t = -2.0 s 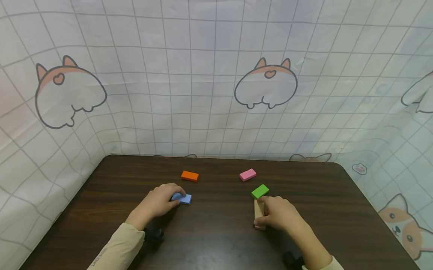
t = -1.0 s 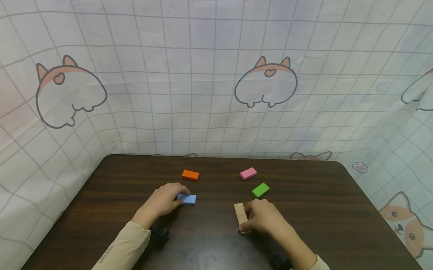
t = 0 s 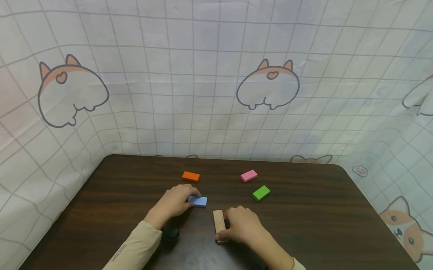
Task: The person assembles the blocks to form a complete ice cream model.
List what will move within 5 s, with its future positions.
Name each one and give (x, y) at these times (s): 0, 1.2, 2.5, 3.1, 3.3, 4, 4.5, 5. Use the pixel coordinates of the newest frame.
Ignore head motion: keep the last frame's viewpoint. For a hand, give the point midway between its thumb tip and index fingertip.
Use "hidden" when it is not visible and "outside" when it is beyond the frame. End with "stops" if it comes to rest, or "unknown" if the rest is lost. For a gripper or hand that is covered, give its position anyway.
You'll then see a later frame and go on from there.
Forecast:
light blue block: (199, 202) (211, 205) stops
long plain wooden block: (220, 225) (212, 227) stops
left hand: (198, 198) (210, 201) (211, 202) (212, 201) (211, 208) (217, 226) stops
right hand: (219, 228) (213, 233) (213, 233) (216, 232) (225, 217) (246, 190) (255, 190) (257, 193)

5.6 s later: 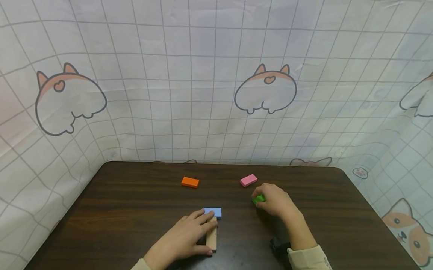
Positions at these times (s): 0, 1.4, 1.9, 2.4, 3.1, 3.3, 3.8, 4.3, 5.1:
green block: (259, 199) (244, 200) (240, 203) (236, 202) (229, 202) (227, 202) (225, 202) (222, 203) (220, 203)
right hand: (253, 199) (244, 200) (242, 200) (237, 199) (230, 200) (228, 200) (226, 200) (224, 201) (222, 202)

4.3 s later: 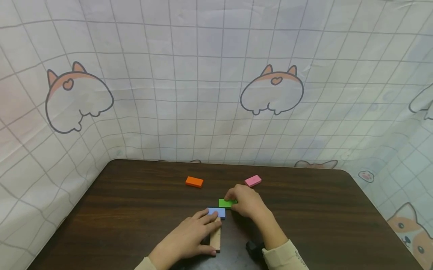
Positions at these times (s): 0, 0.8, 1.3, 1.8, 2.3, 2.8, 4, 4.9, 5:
green block: (227, 203) (224, 204) (223, 204) (220, 203) (217, 203) stops
right hand: (228, 201) (226, 202) (224, 202) (222, 202) (222, 202) (221, 203) (219, 205) (221, 200) (222, 199)

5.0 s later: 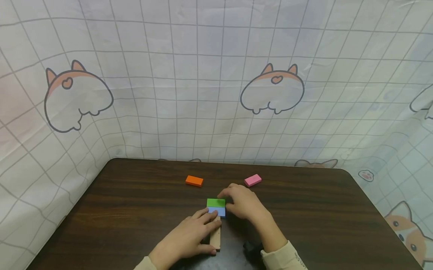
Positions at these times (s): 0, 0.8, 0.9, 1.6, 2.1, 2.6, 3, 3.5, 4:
left hand: (219, 231) (219, 231) (220, 231) (218, 225) (195, 192) (195, 186) (198, 188) stops
right hand: (222, 199) (219, 206) stops

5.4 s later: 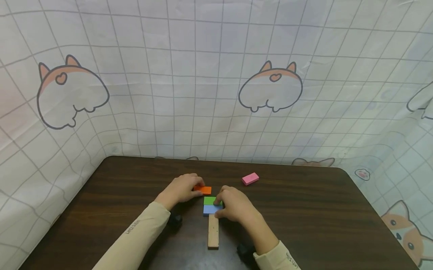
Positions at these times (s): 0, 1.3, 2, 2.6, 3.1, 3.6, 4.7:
orange block: (204, 191) (212, 192) stops
left hand: (203, 189) (210, 190) (212, 190) (205, 193) (212, 202) stops
right hand: (215, 207) (215, 208) (215, 208) (216, 208) (215, 208) (223, 191) (248, 175)

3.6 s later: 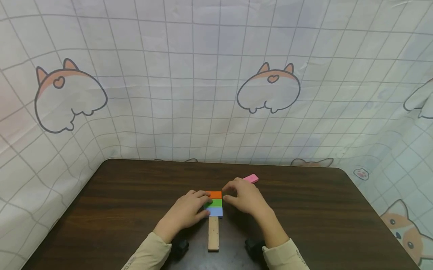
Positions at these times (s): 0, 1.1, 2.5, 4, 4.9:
pink block: (251, 179) (249, 181) (243, 182) (216, 188) (215, 188)
right hand: (223, 193) (247, 176) (243, 182) (218, 190) (221, 184)

